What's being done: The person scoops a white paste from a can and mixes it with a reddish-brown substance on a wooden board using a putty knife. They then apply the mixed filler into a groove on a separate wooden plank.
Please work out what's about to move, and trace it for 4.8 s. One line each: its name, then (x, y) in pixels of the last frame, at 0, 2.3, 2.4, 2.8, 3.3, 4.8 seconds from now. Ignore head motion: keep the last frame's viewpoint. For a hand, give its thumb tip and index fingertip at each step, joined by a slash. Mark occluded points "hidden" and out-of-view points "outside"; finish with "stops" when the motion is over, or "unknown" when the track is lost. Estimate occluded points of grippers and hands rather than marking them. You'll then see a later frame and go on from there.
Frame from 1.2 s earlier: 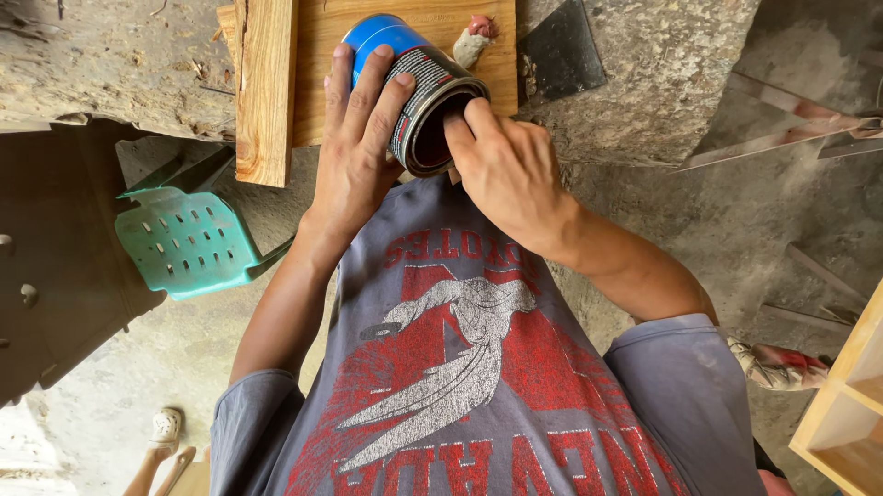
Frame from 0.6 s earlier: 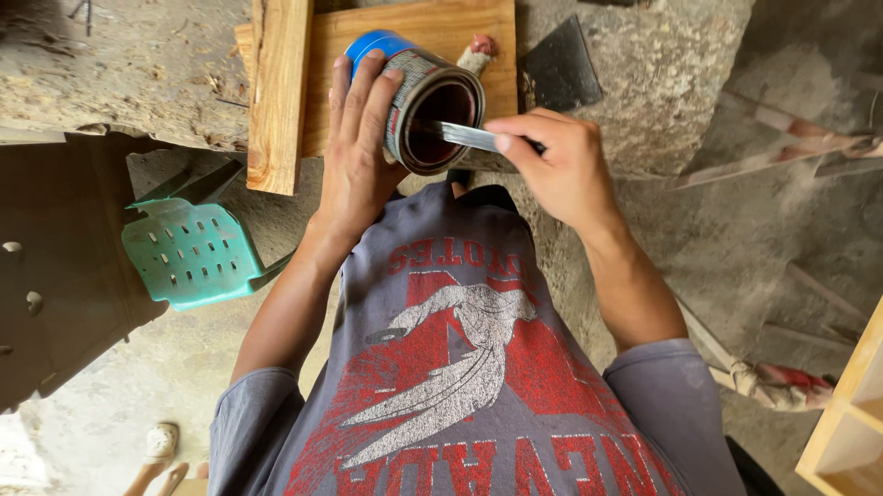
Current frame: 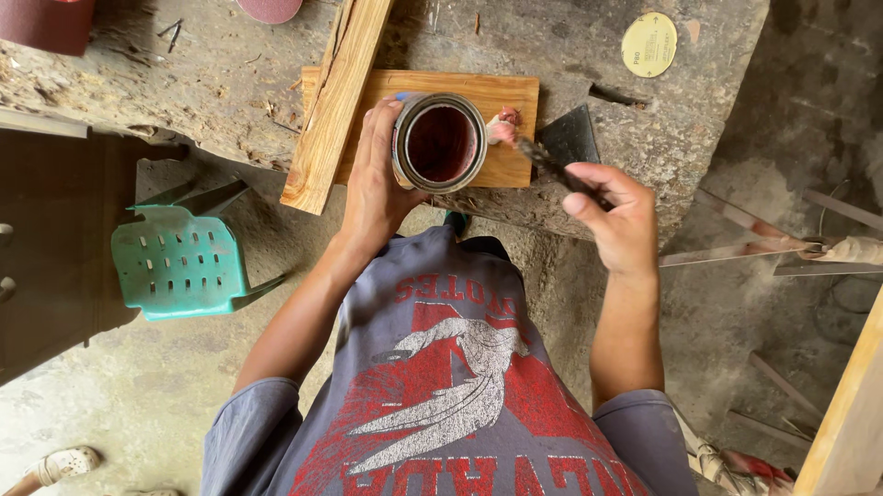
blue-labelled tin can: (436, 141) (626, 36) stops
putty knife: (555, 168) (578, 148) (571, 149) (560, 146) (568, 141) (584, 125)
right hand: (566, 202)/(573, 170) (589, 178)/(583, 153) (587, 177)/(580, 153) (591, 175)/(577, 151) (585, 153)/(588, 147) (603, 142)/(591, 127)

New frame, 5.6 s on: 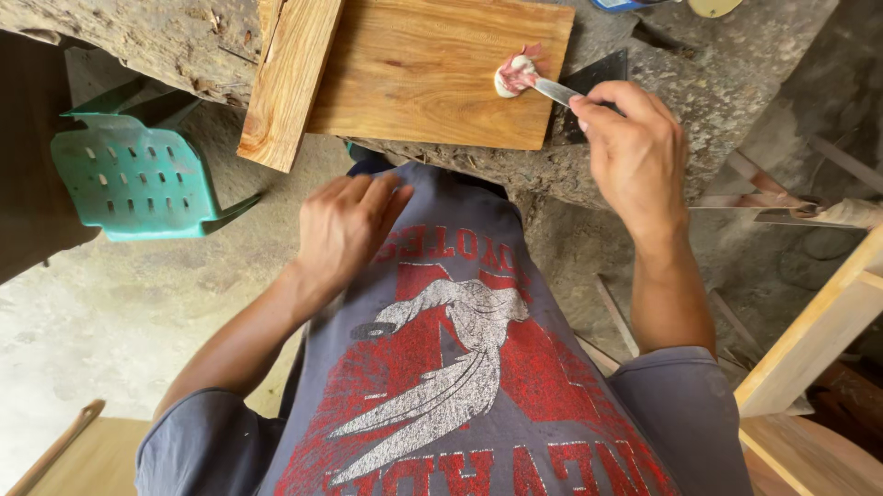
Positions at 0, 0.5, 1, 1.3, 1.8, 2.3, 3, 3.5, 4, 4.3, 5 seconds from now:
putty knife: (563, 95) (571, 75) (571, 83) (562, 90) (573, 63) (566, 86) (534, 96) (549, 108) (566, 100) (564, 76) (560, 76)
left hand: (408, 199)/(395, 177) (445, 119)/(457, 19) (442, 120)/(455, 19) (443, 120)/(453, 21) (442, 119)/(453, 22) (445, 121)/(459, 23) (437, 110)/(460, 21) (442, 108)/(461, 20) (448, 134)/(457, 26) (445, 118)/(459, 22) (445, 128)/(459, 27)
right hand: (579, 115)/(572, 105) (579, 103)/(571, 100) (581, 116)/(581, 98) (572, 120)/(574, 114) (587, 86)/(584, 72) (569, 112)/(565, 110) (571, 118)/(562, 113) (578, 113)/(569, 113) (591, 111)/(584, 109) (580, 107)/(567, 104) (574, 104)/(569, 108)

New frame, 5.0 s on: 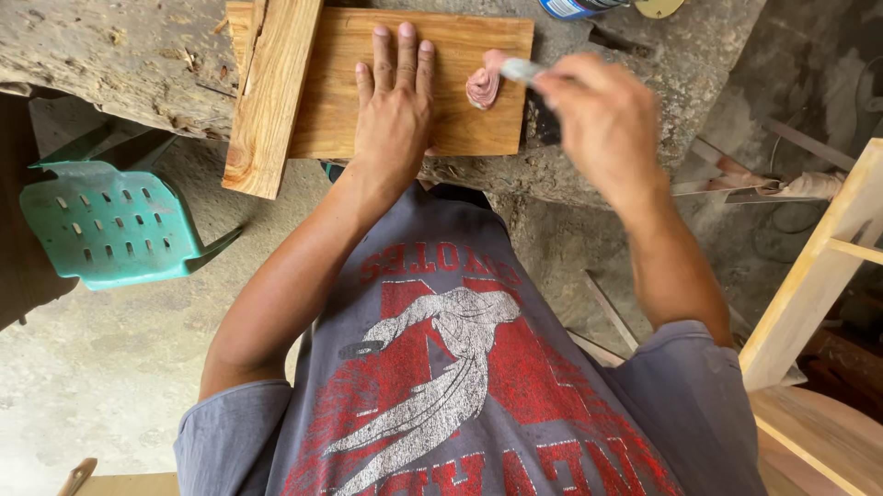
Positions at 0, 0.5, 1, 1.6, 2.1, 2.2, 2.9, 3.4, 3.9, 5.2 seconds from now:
putty knife: (526, 73) (513, 91) (529, 108) (521, 118) (543, 95) (518, 89) (519, 81) (502, 88) (515, 86) (559, 56)
left hand: (421, 134)/(423, 35) (421, 130)/(426, 32) (410, 102)/(426, 28) (417, 107)/(426, 29) (419, 121)/(424, 27) (424, 129)/(425, 28) stops
right hand: (542, 97)/(538, 102) (540, 101)/(536, 100) (542, 136)/(538, 120) (521, 147)/(528, 125) (544, 122)/(542, 106) (537, 116)/(536, 108) (546, 98)/(541, 93) (529, 96)/(527, 98) (536, 91)/(535, 97) (572, 78)/(566, 77)

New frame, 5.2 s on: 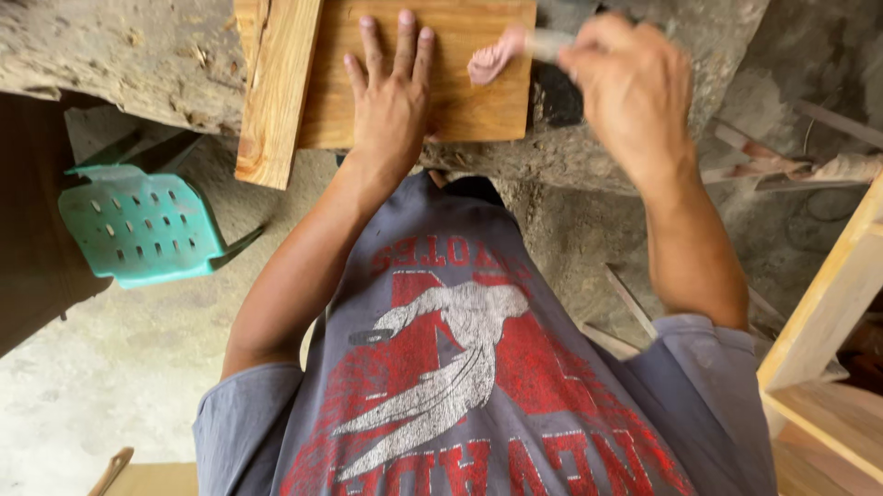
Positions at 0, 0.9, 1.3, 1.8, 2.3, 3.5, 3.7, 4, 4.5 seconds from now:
putty knife: (552, 45) (526, 80) (511, 70) (520, 75) (526, 77) (527, 87) (517, 102) (517, 98) (504, 84)
right hand: (567, 67)/(561, 66) (551, 83)/(546, 86) (541, 82)/(538, 84) (548, 84)/(542, 90) (556, 82)/(551, 85) (532, 113)/(532, 97) (534, 109)/(532, 97) (534, 103)/(533, 93) (527, 83)/(522, 74)

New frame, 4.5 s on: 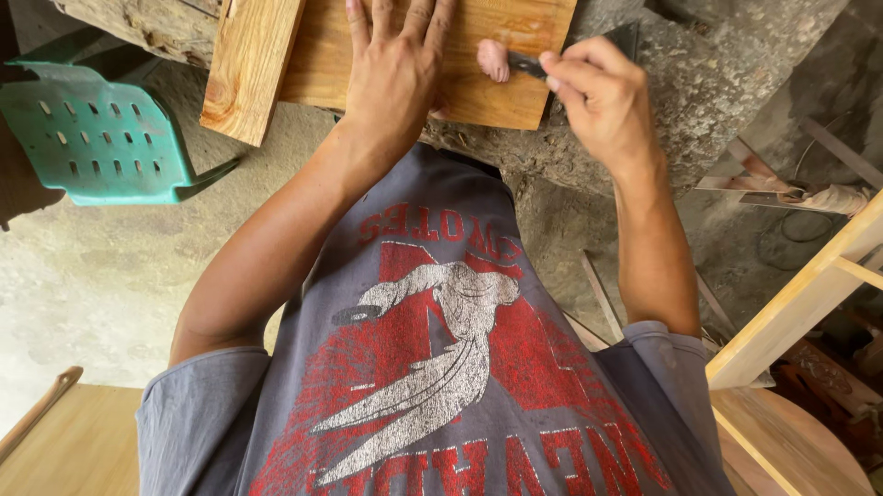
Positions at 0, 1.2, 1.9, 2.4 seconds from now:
putty knife: (530, 66) (568, 43) (552, 63) (574, 57)
right hand: (556, 69)/(552, 58) (585, 75)/(577, 75) (572, 85)/(573, 62) (585, 78)/(569, 67)

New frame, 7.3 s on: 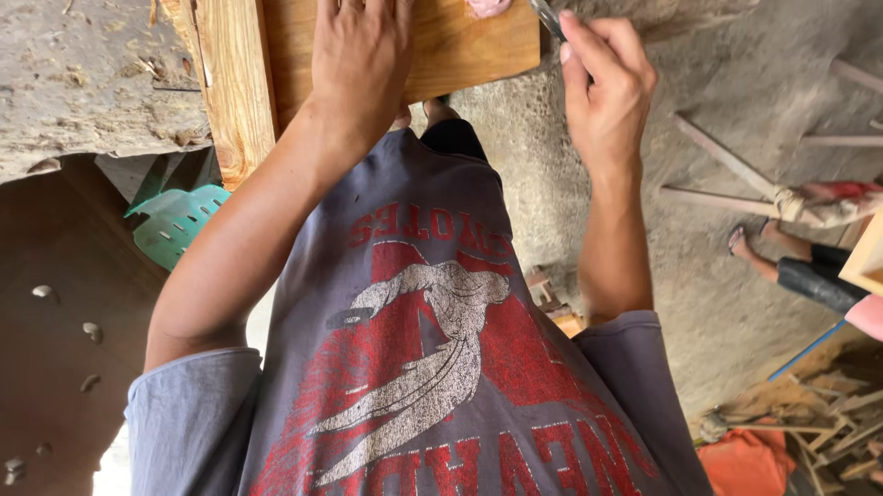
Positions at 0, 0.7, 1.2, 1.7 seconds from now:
putty knife: (548, 18) (563, 22) (530, 98) (531, 66)
right hand: (572, 48)/(571, 18) (595, 67)/(591, 43) (538, 139)/(539, 115) (528, 110)/(537, 86)

